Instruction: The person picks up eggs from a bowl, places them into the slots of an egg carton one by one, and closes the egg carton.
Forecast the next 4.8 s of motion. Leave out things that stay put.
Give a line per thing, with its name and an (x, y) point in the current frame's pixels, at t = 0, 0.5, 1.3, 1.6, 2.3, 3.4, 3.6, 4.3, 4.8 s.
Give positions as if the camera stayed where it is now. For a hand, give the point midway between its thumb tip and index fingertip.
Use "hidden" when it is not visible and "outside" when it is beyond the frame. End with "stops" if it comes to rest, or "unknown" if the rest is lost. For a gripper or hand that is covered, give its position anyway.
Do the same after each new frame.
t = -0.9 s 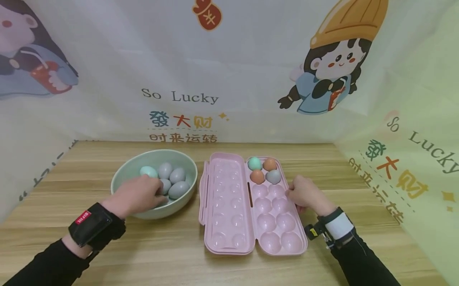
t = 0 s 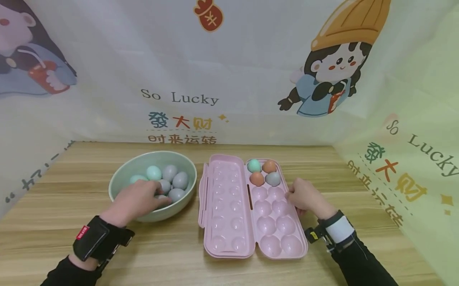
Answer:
gray egg: (163, 199) (163, 199) (163, 198) (163, 198) (162, 196) (161, 186) (161, 183) (163, 179) (166, 175)
left hand: (166, 196) (168, 194) (169, 195) (168, 195) (170, 190) (168, 180) (167, 177) (168, 174) (171, 171)

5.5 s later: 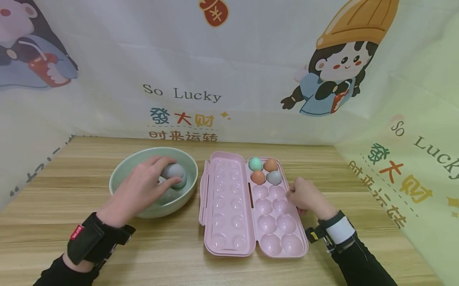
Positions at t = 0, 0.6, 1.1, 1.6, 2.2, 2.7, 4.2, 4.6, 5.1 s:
gray egg: (174, 172) (176, 174) (180, 177) (183, 178) (189, 181) (194, 185) (200, 191) (202, 194) (205, 193)
left hand: (177, 169) (180, 171) (183, 173) (187, 175) (192, 177) (196, 181) (202, 187) (204, 189) (207, 190)

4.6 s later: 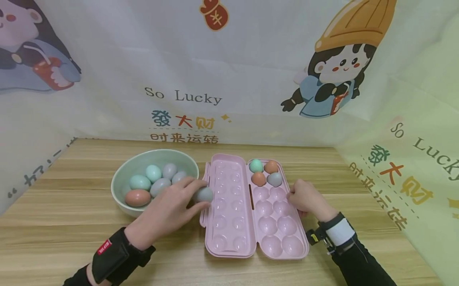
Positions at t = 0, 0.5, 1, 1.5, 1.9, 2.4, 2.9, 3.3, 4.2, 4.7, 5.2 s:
gray egg: (203, 195) (206, 194) (217, 189) (237, 178) (254, 177) (262, 182) (264, 188) stops
left hand: (205, 191) (208, 191) (218, 185) (236, 177) (248, 178) (260, 181) (260, 186) (259, 187) (258, 187) (258, 187) (249, 175)

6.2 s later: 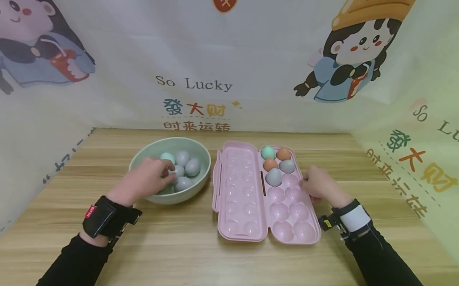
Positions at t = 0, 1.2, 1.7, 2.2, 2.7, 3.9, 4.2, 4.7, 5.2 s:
gray egg: (183, 184) (183, 184) (183, 184) (183, 184) (185, 178) (188, 177) stops
left hand: (176, 173) (189, 178) (189, 177) (189, 179) (191, 177) stops

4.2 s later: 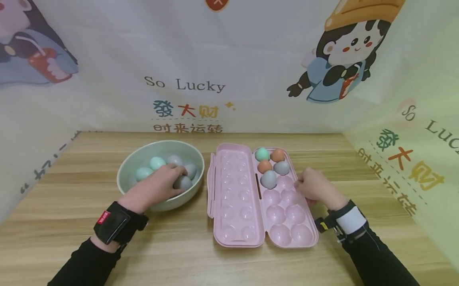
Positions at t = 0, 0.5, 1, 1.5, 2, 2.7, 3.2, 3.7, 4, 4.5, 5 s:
gray egg: (182, 184) (183, 183) (182, 182) (177, 170) (177, 165) (179, 158) (190, 156) (230, 149) (253, 149) (279, 154) (286, 163)
left hand: (185, 179) (185, 179) (186, 178) (182, 168) (181, 163) (182, 157) (193, 155) (230, 152) (250, 153) (271, 156) (277, 162)

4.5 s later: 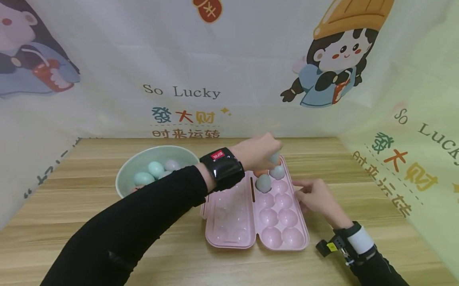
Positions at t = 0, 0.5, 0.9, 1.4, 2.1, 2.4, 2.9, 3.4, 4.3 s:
gray egg: (273, 156) (280, 165) (283, 174) (282, 179) (281, 183) stops
left hand: (266, 159) (271, 164) (274, 174) (273, 176) (272, 179) (272, 180) (272, 180) (269, 174) (158, 178)

